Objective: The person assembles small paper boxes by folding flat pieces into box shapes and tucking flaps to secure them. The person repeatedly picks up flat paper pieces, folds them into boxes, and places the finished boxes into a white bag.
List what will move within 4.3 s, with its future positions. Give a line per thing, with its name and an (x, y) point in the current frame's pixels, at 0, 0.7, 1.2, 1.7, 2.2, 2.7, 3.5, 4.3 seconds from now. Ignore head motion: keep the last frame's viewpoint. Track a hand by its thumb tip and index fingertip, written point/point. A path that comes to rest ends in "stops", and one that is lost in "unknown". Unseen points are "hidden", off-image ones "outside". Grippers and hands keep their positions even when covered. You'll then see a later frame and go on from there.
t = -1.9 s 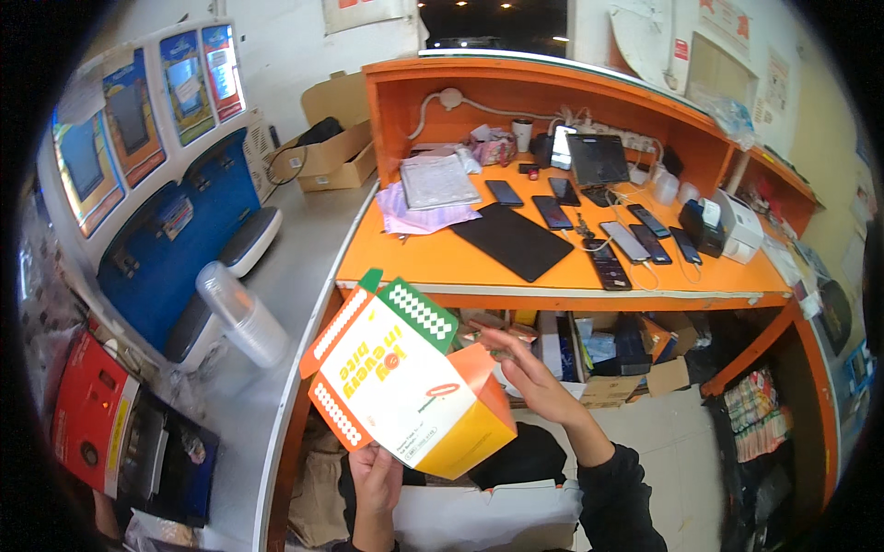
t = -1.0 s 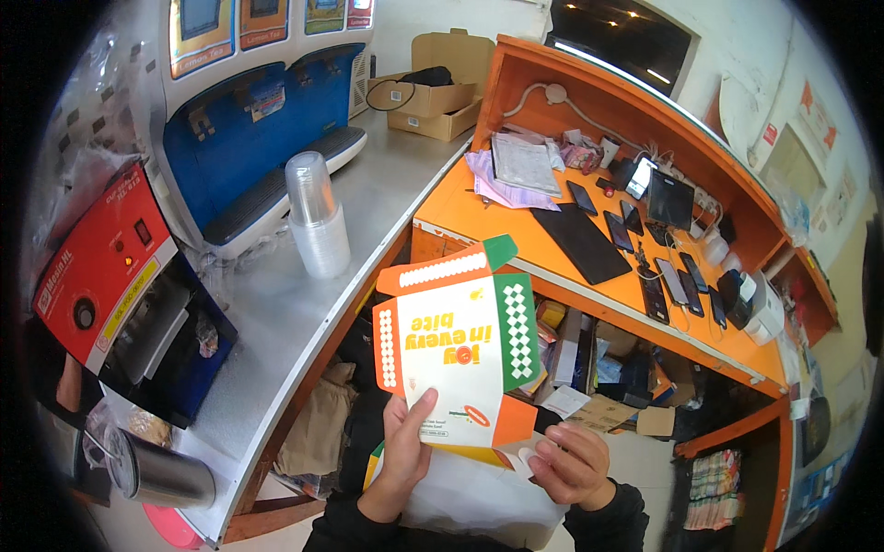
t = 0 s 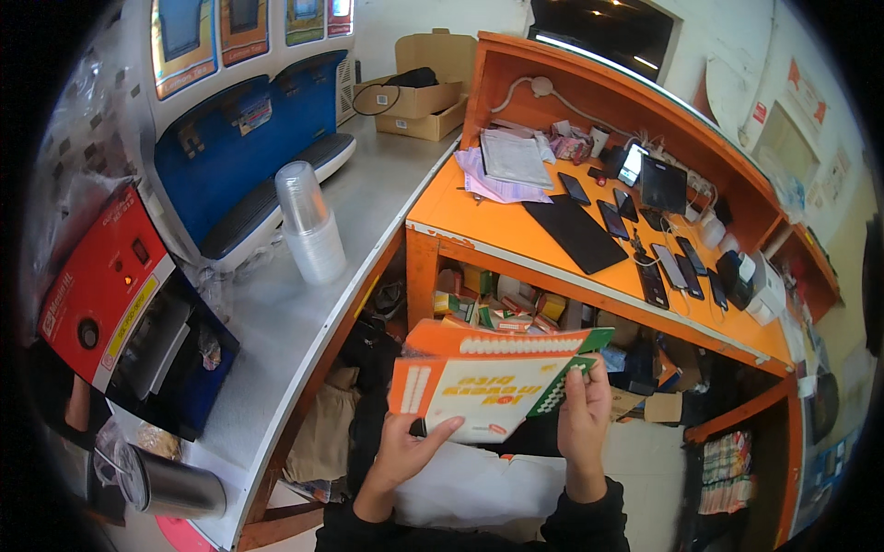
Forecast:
printed paper food box: (490, 386) (485, 394) (467, 396) (489, 421) (464, 425) (462, 410) stops
left hand: (450, 418)/(427, 380) (456, 395)/(450, 399) (485, 445)/(479, 445) (470, 421)/(454, 425) (470, 402)/(460, 378) (472, 400)/(456, 395) (502, 420)/(502, 406) (505, 428)/(501, 416)
right hand: (556, 380)/(565, 357) (485, 437)/(493, 436) (487, 457)/(495, 436) (522, 426)/(506, 433) (497, 434)/(494, 400) (514, 415)/(513, 400) (522, 405)/(535, 406) (501, 424)/(515, 407)

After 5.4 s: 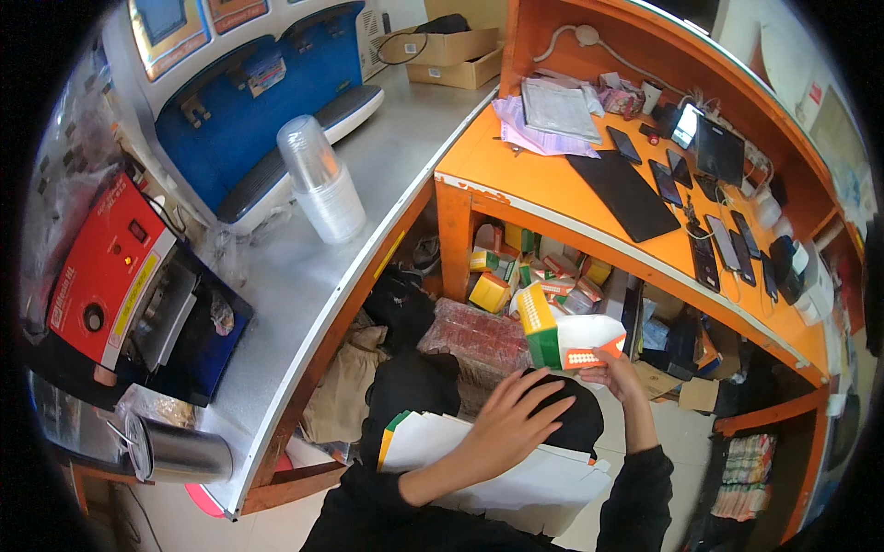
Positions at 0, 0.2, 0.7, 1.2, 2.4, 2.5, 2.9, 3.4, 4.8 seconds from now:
printed paper food box: (569, 335) (609, 294) hidden hidden hidden hidden hidden hidden hidden
flat paper box blank with white back: hidden hidden (466, 466) (429, 466) (466, 432) (463, 418) (458, 434) (426, 461) (450, 375)
flat paper box blank with white back: hidden hidden hidden hidden hidden hidden (449, 356) (452, 386) (452, 386)
left hand: (553, 428)/(566, 396) (477, 429)/(483, 399) (432, 444)/(438, 418) (401, 437)/(401, 419) (433, 461)/(431, 428) (431, 432)/(431, 412) (425, 426)/(406, 402) (300, 425)/(303, 383) (485, 419)/(484, 402)
right hand: (596, 349)/(590, 350) (618, 312)/(612, 316) (502, 446)/(504, 400) (448, 459)/(451, 426) (541, 394)/(567, 367) (513, 389)/(539, 358) (500, 411)/(517, 395) (477, 443)/(484, 430) (498, 414)/(514, 411)

